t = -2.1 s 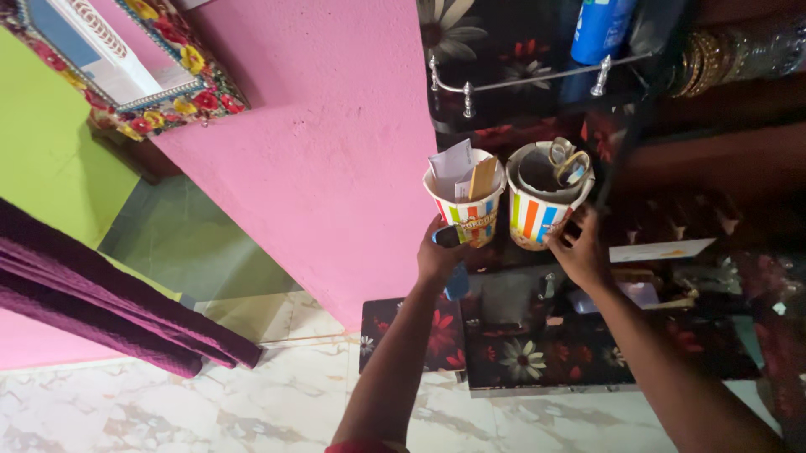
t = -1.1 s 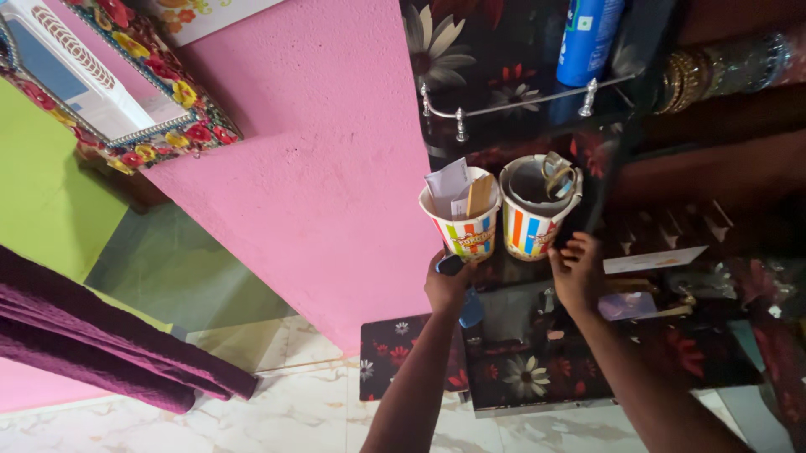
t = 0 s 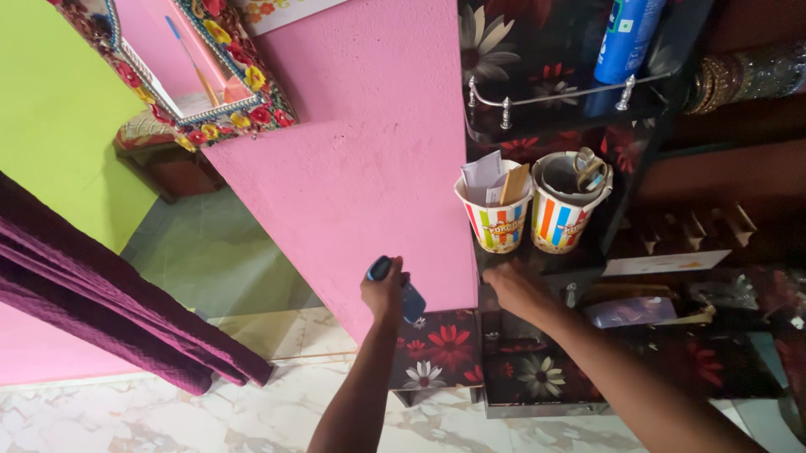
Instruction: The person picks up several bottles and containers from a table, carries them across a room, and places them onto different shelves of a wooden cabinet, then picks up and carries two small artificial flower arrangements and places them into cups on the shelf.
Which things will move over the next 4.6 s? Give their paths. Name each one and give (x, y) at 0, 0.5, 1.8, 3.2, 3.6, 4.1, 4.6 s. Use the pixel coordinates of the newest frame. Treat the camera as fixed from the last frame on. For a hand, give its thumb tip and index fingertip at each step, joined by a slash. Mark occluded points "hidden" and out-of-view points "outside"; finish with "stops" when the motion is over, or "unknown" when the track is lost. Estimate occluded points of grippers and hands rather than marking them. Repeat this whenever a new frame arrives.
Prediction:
small blue mobile phone: (398, 291) (520, 266) (706, 115) stops
left hand: (400, 260)/(395, 263) (532, 280)/(535, 251) (708, 179)/(720, 139) (547, 290)/(543, 261) (490, 309)/(483, 297) (257, 390)/(236, 383) (265, 432)/(258, 420)
right hand: (496, 296)/(491, 284) (521, 283)/(522, 257) (729, 126)/(722, 95) (622, 203)/(615, 209) (497, 302)/(496, 297) (419, 334)/(396, 291) (313, 427)/(268, 437)

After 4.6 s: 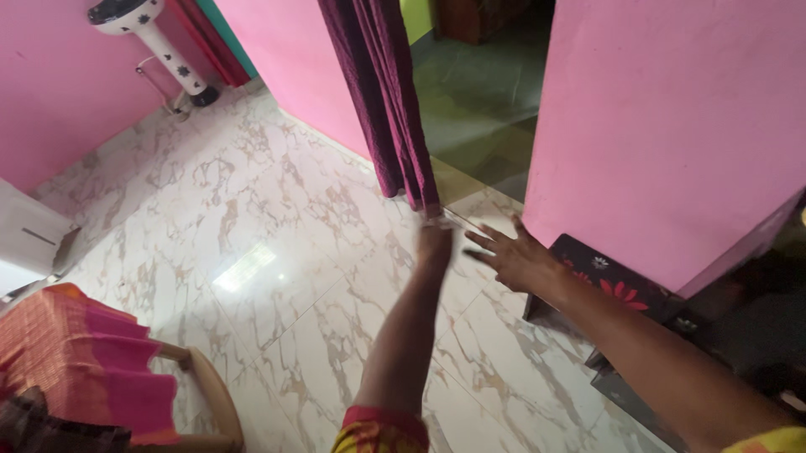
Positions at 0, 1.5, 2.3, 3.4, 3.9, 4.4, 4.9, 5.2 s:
left hand: (456, 240)/(454, 230) (635, 257)/(625, 204) outside outside outside/(803, 224) outside outside outside/(775, 215)
right hand: (496, 262)/(464, 241) outside outside outside outside outside outside outside

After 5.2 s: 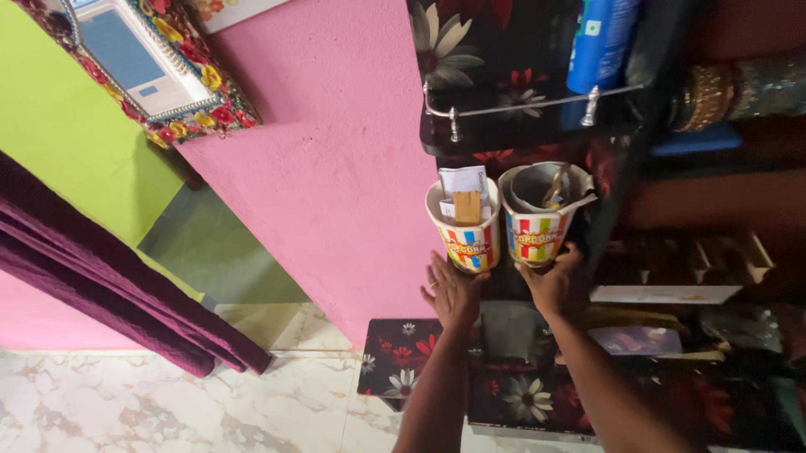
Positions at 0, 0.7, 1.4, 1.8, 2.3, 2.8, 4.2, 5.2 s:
left hand: (489, 275)/(433, 253) (480, 342)/(455, 299) outside/(361, 429) outside outside outside outside outside
right hand: (521, 268)/(565, 247) (537, 338)/(548, 300) (429, 440)/(419, 388) outside/(331, 447) outside outside outside outside

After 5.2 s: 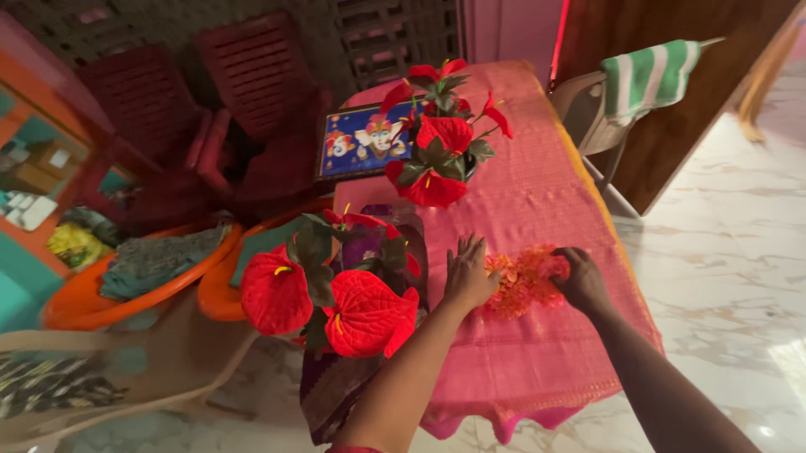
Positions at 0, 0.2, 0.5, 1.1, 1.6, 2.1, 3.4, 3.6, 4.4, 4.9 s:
pink-orange artificial flowers in white pot: (544, 273) (542, 265) (541, 226) (388, 195) (357, 198) (349, 218) (352, 262) (341, 258) (51, 402) outside
orange-pink artificial flowers in white pot: (505, 287) (505, 287) (505, 287) (505, 287) (401, 228) (402, 240) (418, 263) (406, 245) (199, 286) outside
left hand: (497, 271)/(480, 236) (487, 266)/(469, 232) (480, 266)/(462, 232) (402, 234)/(380, 220) (380, 226)/(362, 216) (379, 244)/(354, 234) (388, 298)/(350, 274) (378, 297)/(342, 272) outside/(137, 381) outside
right hand: (552, 280)/(557, 252) (563, 257)/(567, 248) (563, 219)/(565, 204) (446, 182)/(447, 150) (412, 243)/(402, 199) (410, 216)/(406, 206) (404, 246)/(402, 242) (398, 216)/(398, 213) (167, 207)/(169, 219) outside

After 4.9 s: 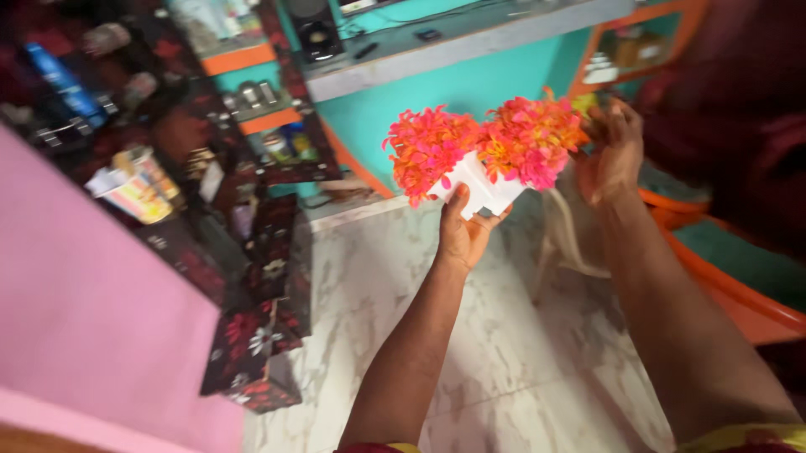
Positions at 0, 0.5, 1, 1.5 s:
pink-orange artificial flowers in white pot: (437, 159) (308, 146) (257, 119) (130, 97)
orange-pink artificial flowers in white pot: (526, 151) (378, 125) (318, 102) (225, 88)
left hand: (461, 190)/(473, 167) (341, 164)/(345, 148) (291, 132)/(272, 135) (171, 118)/(125, 134)
right hand: (605, 118)/(595, 110) (386, 152)/(380, 139) (329, 119)/(323, 98) (248, 101)/(238, 83)

